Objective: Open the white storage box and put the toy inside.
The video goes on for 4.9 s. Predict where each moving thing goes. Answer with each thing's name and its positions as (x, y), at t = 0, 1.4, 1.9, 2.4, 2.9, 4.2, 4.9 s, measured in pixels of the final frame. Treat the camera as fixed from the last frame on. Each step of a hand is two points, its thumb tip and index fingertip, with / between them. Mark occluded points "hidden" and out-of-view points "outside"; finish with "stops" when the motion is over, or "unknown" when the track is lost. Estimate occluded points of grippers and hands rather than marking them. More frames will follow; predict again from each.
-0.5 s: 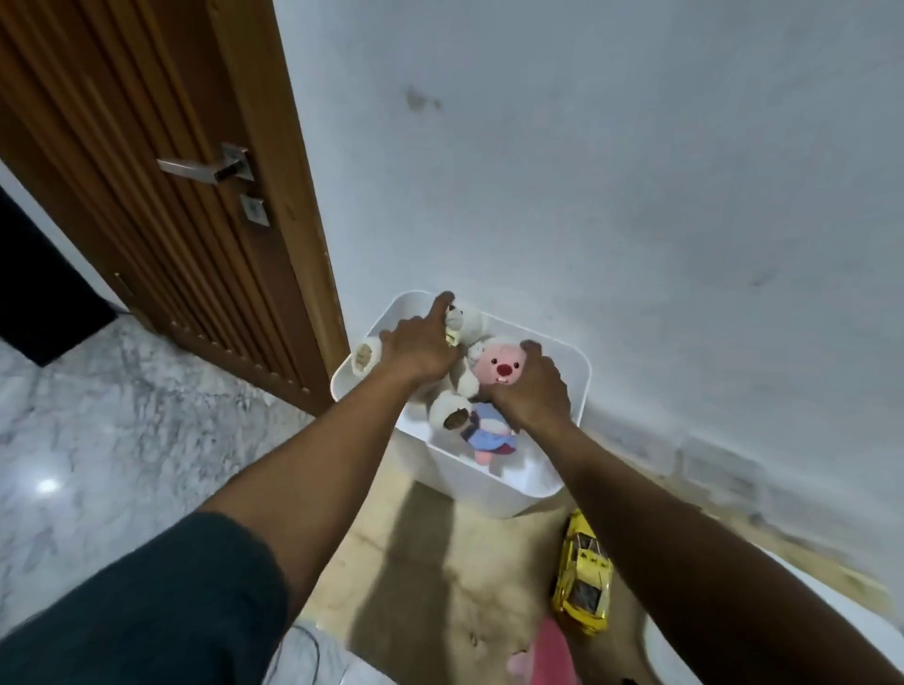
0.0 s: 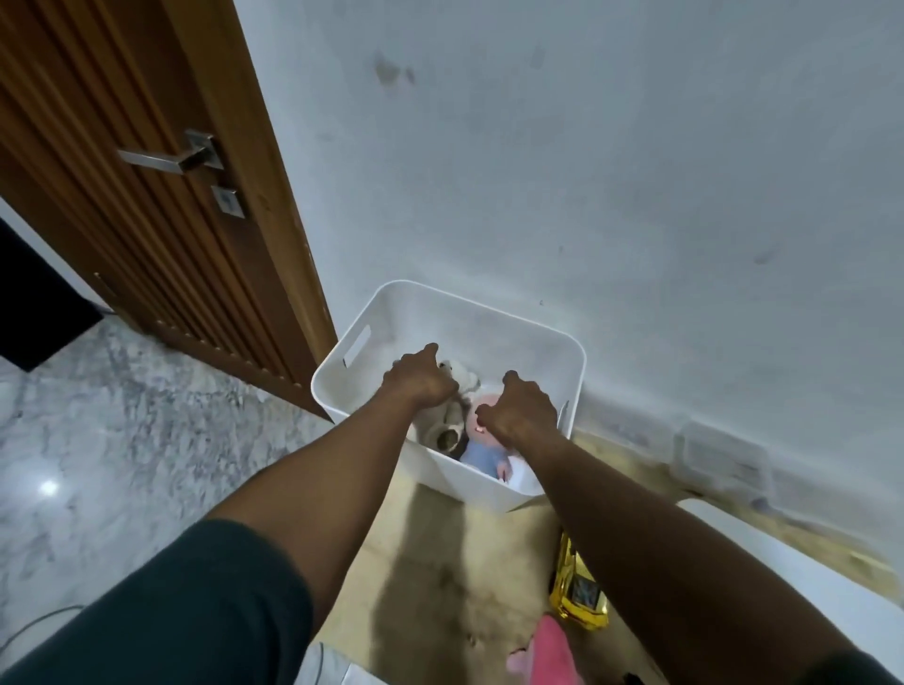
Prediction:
white teddy bear: (446, 404) (441, 448) stops
pale pink plush in blue outfit: (486, 438) (504, 444) stops
bright pink plush toy: (548, 657) (552, 675) (502, 418) (443, 392) (444, 411) stops
small black toy: hidden (636, 681) (598, 427) (492, 414) (470, 429) stops
white storage box lid: (798, 607) (798, 607) (798, 607) (798, 607) (798, 607) (767, 649) (894, 630)
left hand: (451, 379)/(432, 345) outside/(576, 637) (517, 413)/(512, 362) (459, 385)/(464, 356) (492, 359)/(484, 336) (714, 564)/(658, 532) (766, 493)/(759, 462)
right hand: (483, 407)/(505, 389) outside/(639, 657) (566, 435)/(605, 394) (470, 401)/(500, 373) (521, 347)/(530, 326) outside outside

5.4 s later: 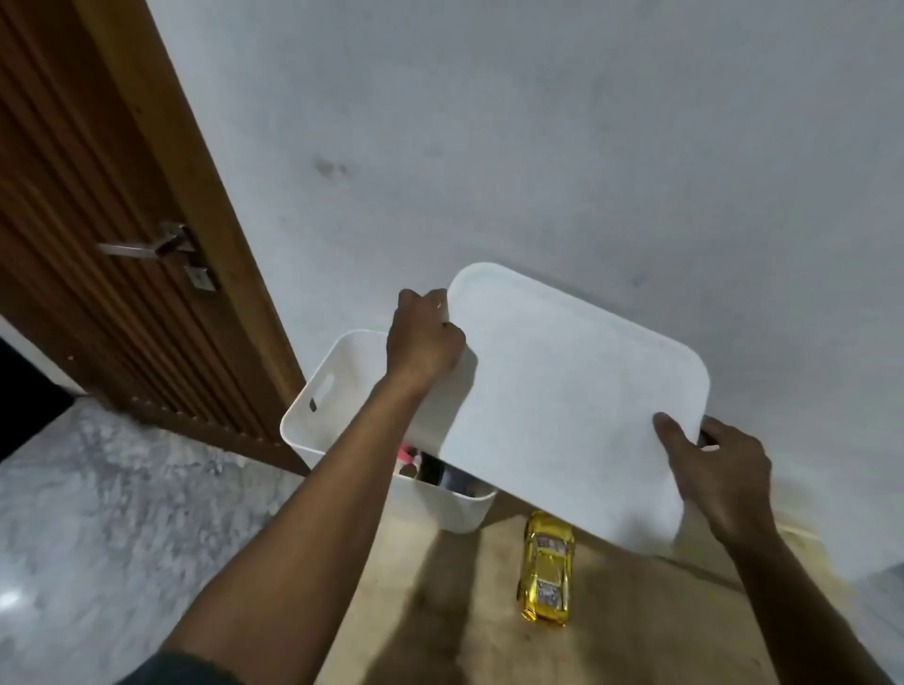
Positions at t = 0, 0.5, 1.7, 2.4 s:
white storage box lid: (559, 404) (398, 405) (412, 413) (412, 414)
left hand: (438, 326)/(444, 295) (309, 345)/(308, 337) (336, 339)/(334, 343) (343, 341)/(344, 344)
right hand: (659, 416)/(670, 439) (472, 393)/(502, 410) (498, 363)/(518, 370) (505, 362)/(512, 381)

